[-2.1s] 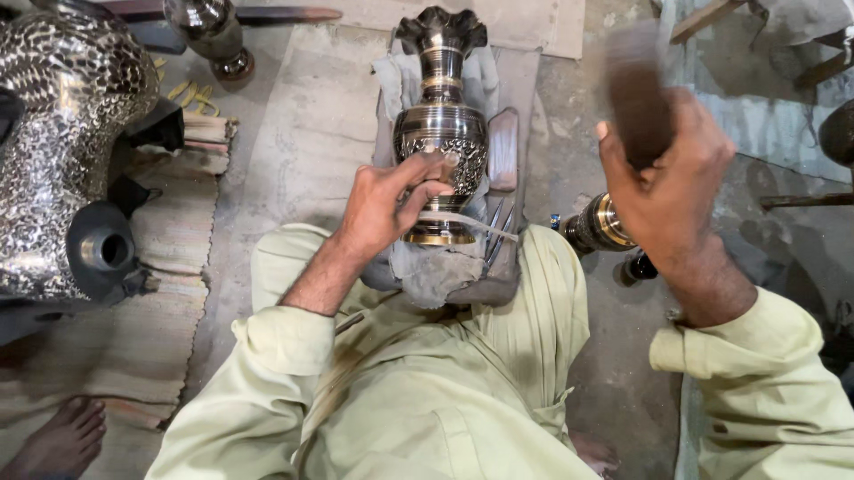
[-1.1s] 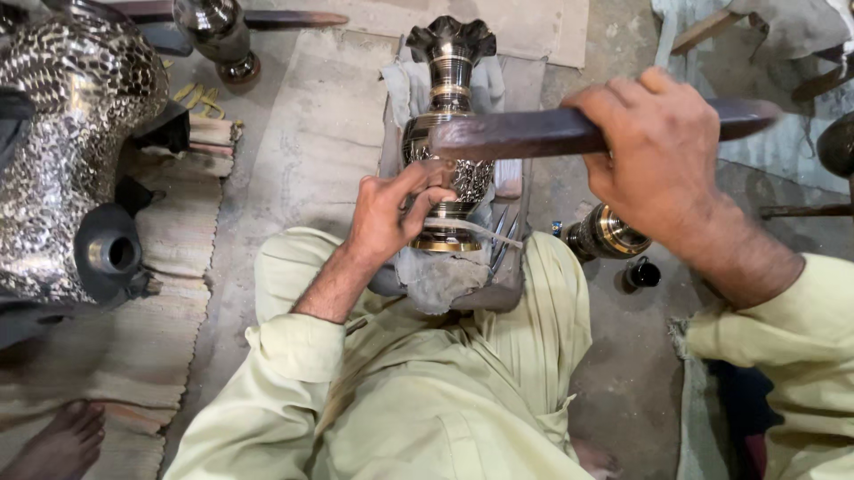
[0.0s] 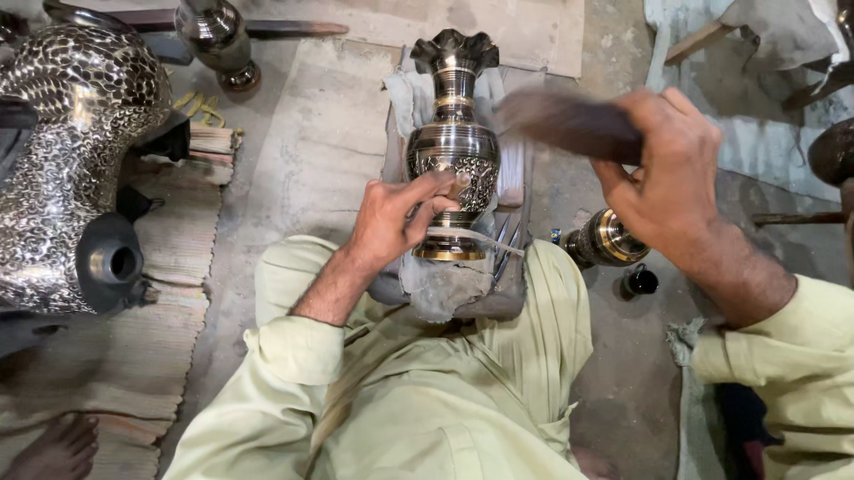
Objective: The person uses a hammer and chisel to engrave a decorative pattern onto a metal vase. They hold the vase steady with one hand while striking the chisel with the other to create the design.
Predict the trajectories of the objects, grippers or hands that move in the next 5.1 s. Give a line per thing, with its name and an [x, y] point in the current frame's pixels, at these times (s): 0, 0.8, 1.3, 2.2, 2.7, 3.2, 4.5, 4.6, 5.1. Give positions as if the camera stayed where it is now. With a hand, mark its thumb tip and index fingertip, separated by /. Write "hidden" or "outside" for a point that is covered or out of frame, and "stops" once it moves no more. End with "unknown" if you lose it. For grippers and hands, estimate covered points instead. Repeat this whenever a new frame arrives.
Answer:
dark wooden mallet stick: [600, 133] [602, 134] [587, 114] [595, 131] [580, 157] [601, 143] [613, 139] [610, 148] [545, 251]
small engraving chisel: [451, 187] [435, 184] [438, 188] [446, 197] [428, 176] [443, 185] [440, 184] [436, 185] [400, 187]
left hand: [430, 197]/[450, 170] [425, 199]/[441, 175] [424, 201]/[442, 176] [428, 204]/[445, 183] [430, 189]/[430, 161] [436, 197]/[448, 168] [431, 202]/[441, 177] [431, 196]/[434, 177] [415, 203]/[402, 175]
right hand: [606, 155]/[605, 129] [592, 148]/[571, 120] [587, 138]/[590, 113] [594, 137]/[596, 104] [582, 179]/[579, 140] [595, 156]/[579, 123] [608, 152]/[584, 111] [598, 160]/[580, 125] [507, 262]/[520, 252]

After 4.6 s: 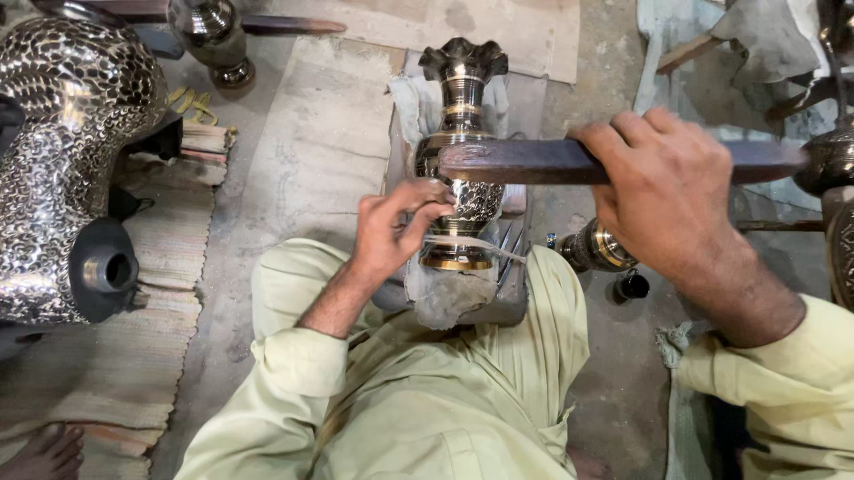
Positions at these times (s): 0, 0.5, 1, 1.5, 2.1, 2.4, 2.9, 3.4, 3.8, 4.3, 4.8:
dark wooden mallet stick: [617, 161] [545, 257] [537, 276] [580, 200] [590, 146] [616, 156] [627, 165] [559, 214] [587, 179] [605, 136] [638, 133]
small engraving chisel: [440, 191] [405, 192] [479, 163] [471, 183] [469, 181] [466, 185] [460, 183] [440, 169] [417, 201] [426, 197] [427, 210]
left hand: [435, 201]/[440, 183] [420, 209]/[407, 179] [477, 190]/[477, 155] [478, 199]/[474, 170] [471, 200]/[465, 175] [472, 201]/[470, 176] [468, 197]/[469, 171] [454, 189]/[439, 163] [442, 203]/[423, 185] [448, 200]/[432, 187] [452, 199]/[435, 194]
right hand: [604, 172]/[589, 137] [508, 268]/[520, 258] [523, 287]/[511, 270] [570, 210]/[591, 191] [598, 154]/[608, 146] [615, 165]/[615, 150] [617, 179]/[617, 153] [540, 245]/[540, 226] [577, 188]/[577, 157] [589, 136]/[579, 107] [592, 137]/[583, 129]

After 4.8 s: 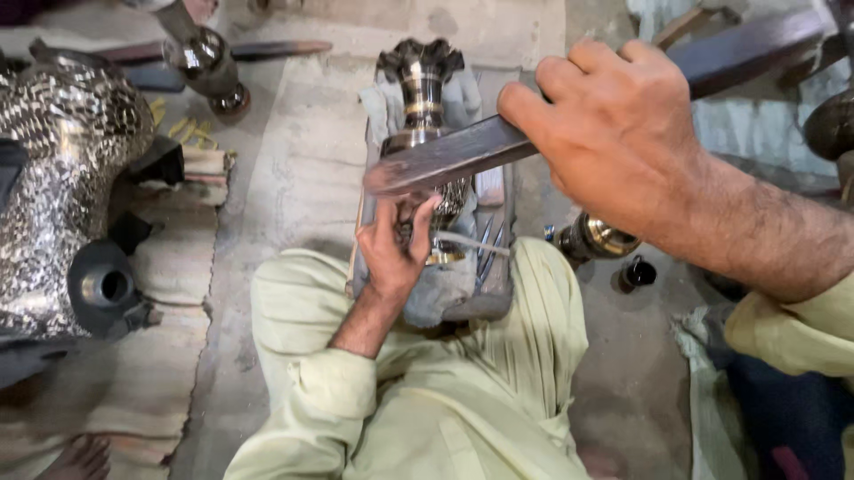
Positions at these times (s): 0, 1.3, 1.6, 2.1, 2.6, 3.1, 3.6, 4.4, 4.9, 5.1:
dark wooden mallet stick: [587, 112] [600, 111] [553, 115] [572, 101] [532, 112] [594, 103] [576, 112] [594, 89] [564, 110] [529, 102]
small engraving chisel: [404, 211] [398, 211] [400, 212] [402, 211] [407, 204] [410, 204] [408, 205] [404, 196] [405, 194] [410, 183]
left hand: [428, 198]/[411, 194] [422, 199]/[405, 201] [426, 204]/[405, 189] [426, 204]/[407, 188] [428, 203]/[409, 188] [432, 202]/[418, 187] [430, 201]/[415, 186] [420, 195]/[397, 177] [425, 196]/[411, 187] [424, 195]/[406, 170]
right hand: [543, 121]/[530, 114] [545, 116]/[536, 112] [537, 136]/[514, 106] [532, 116]/[511, 105] [532, 123]/[515, 89] [557, 107]/[543, 97] [552, 123]/[537, 97] [545, 102]/[532, 92] [548, 134]/[520, 94] [528, 103]/[514, 80]

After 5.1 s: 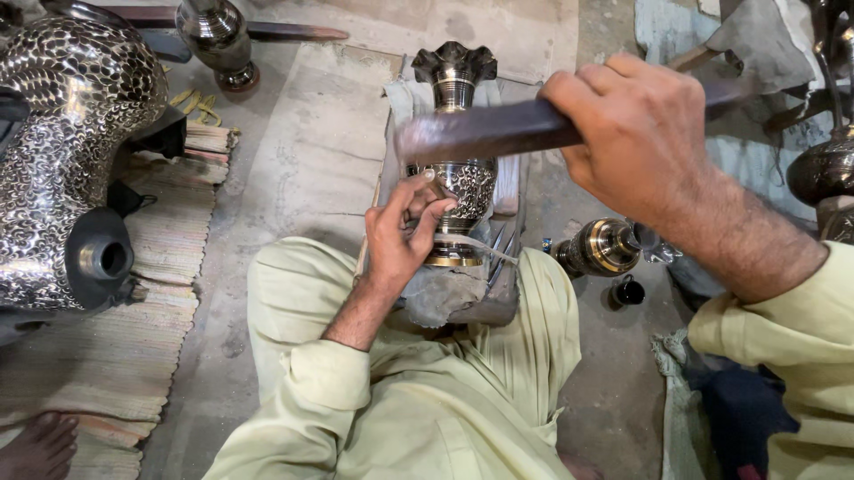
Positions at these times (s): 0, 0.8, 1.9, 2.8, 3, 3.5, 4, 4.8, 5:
dark wooden mallet stick: [567, 121] [602, 108] [564, 97] [618, 123] [568, 85] [590, 138] [579, 246] [559, 252] [562, 230]
small engraving chisel: [430, 187] [424, 196] [431, 194] [438, 187] [432, 184] [433, 204] [550, 248] [488, 177] [489, 185]
left hand: [442, 200]/[428, 174] [443, 203]/[430, 186] [444, 205]/[432, 178] [440, 205]/[438, 178] [437, 200]/[427, 174] [442, 211]/[438, 223] [515, 272]/[537, 240] [484, 202]/[493, 168] [478, 203]/[490, 174]
right hand: [565, 123]/[557, 99] [566, 116]/[550, 106] [571, 121]/[575, 83] [603, 135]/[582, 110] [572, 98]/[578, 84] [585, 157]/[574, 124] [549, 263]/[550, 256] [534, 267]/[538, 253] [550, 251]/[564, 235]

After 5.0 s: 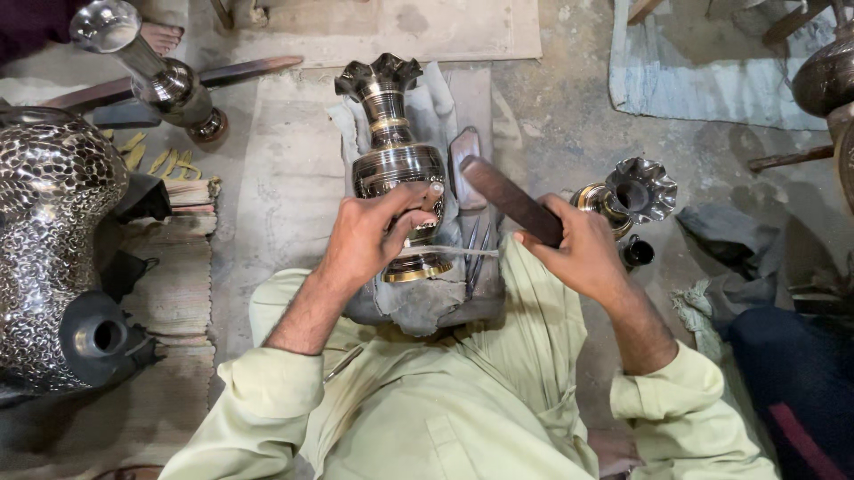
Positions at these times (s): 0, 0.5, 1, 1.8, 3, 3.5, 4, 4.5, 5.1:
dark wooden mallet stick: [531, 216] [556, 181] [544, 165] [548, 178] [565, 159] [583, 177] [552, 163] [548, 174] [549, 183]
right hand: [523, 241]/[535, 220] [564, 192]/[552, 161] [549, 179]/[553, 149] [558, 193]/[562, 163] [566, 180]/[570, 146] [573, 192]/[560, 158] [545, 184]/[561, 157] [555, 187]/[554, 155] [555, 197]/[562, 172]

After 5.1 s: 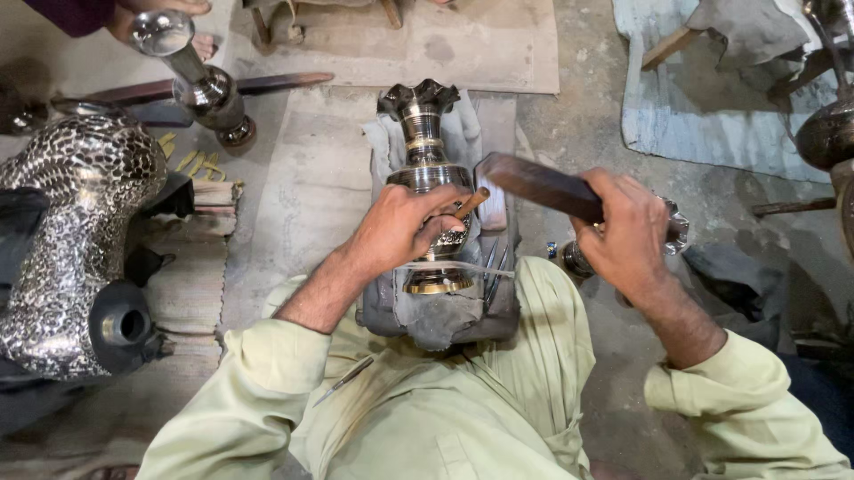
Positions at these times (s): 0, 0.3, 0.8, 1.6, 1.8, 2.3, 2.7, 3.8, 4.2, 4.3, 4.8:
dark wooden mallet stick: [571, 196] [592, 185] [586, 206] [593, 185] [590, 183] [560, 215] [581, 190] [578, 201] [610, 184] [585, 199] [586, 199]
small engraving chisel: [467, 205] [466, 209] [470, 207] [466, 195] [462, 194] [469, 196] [469, 195] [474, 197] [474, 203] [477, 199] [474, 189]
right hand: [575, 210]/[585, 186] [577, 211]/[586, 184] [585, 220]/[592, 192] [589, 196]/[590, 164] [586, 202]/[589, 167] [547, 249]/[554, 226] [584, 206]/[593, 173] [577, 214]/[589, 189] [581, 217]/[594, 191] [579, 216]/[597, 194] [583, 221]/[604, 201]

